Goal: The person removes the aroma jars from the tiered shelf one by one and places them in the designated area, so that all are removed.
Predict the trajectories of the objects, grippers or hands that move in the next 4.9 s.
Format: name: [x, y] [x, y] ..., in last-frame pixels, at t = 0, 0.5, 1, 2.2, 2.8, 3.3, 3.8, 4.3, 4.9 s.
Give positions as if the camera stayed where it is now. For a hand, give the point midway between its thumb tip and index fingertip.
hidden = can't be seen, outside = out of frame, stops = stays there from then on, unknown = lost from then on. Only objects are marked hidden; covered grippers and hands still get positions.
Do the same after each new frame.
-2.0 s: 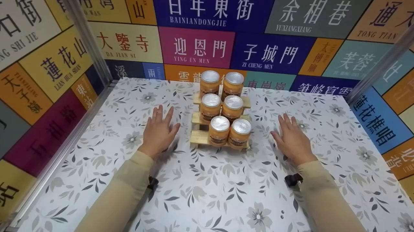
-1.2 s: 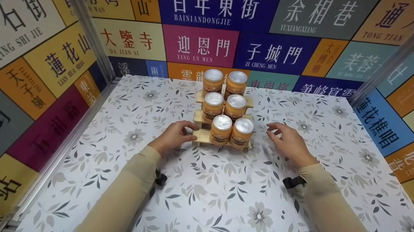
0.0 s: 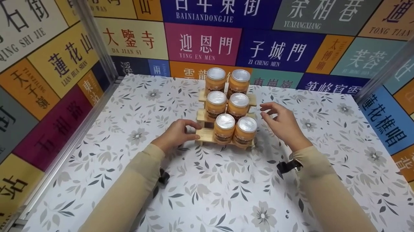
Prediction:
orange aroma jar with silver lid: [239, 82] [239, 82] [239, 82] [238, 81] [245, 82] [257, 87] [271, 90] [270, 104] [271, 114]
right hand: [265, 106] [260, 97] [255, 84] [244, 75] [251, 76] [263, 79] [278, 82] [278, 95] [279, 105]

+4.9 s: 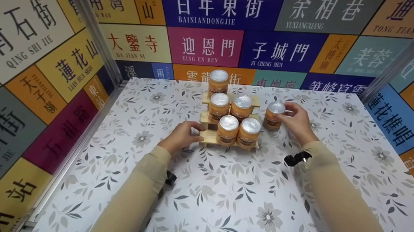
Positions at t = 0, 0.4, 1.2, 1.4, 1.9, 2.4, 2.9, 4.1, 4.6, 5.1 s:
right hand: [282, 106] [283, 109] [284, 104] [284, 101] [279, 96] [266, 94] [257, 91] [233, 81] [228, 75] [224, 76]

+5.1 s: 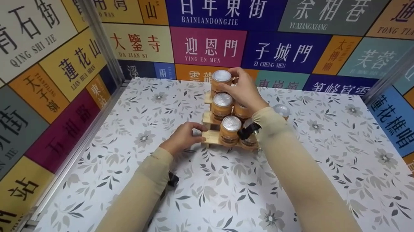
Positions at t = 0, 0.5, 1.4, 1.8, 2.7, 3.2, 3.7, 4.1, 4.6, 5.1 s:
orange aroma jar with silver lid: [221, 82] [223, 82] [240, 80] [252, 81] [277, 88] [287, 96] [304, 103] [308, 108] [303, 119] [299, 122]
right hand: [227, 76] [229, 76] [247, 72] [259, 72] [284, 77] [295, 85] [311, 90] [316, 96] [311, 108] [307, 113]

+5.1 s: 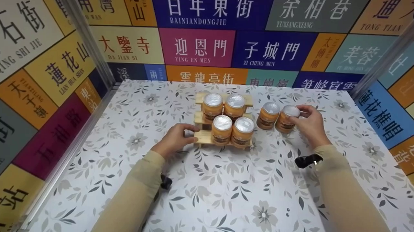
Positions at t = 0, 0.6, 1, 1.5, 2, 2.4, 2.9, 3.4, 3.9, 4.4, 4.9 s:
right hand: [296, 109] [297, 111] [297, 109] [295, 102] [291, 101] [281, 102] [267, 104] [252, 103] [244, 101] stops

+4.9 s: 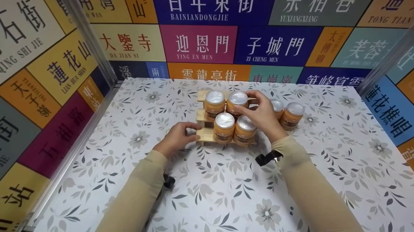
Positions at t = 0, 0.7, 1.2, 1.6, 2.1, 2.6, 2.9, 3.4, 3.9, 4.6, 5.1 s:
orange aroma jar with silver lid: [237, 103] [242, 100] [251, 96] [265, 99] [282, 103] [300, 100] [306, 103] [321, 106] [321, 112] [314, 119] [312, 119]
right hand: [244, 98] [249, 90] [259, 86] [273, 90] [291, 93] [308, 92] [316, 94] [331, 96] [330, 102] [323, 109] [321, 109]

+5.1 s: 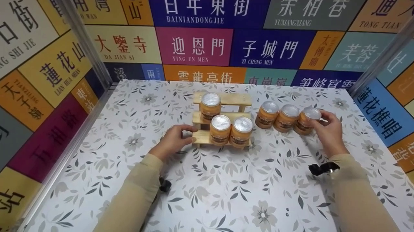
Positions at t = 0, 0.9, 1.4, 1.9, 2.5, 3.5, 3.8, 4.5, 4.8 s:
right hand: [315, 111] [306, 104] [282, 104] [262, 109] [251, 105] [228, 103] [222, 100] [216, 99] [214, 99]

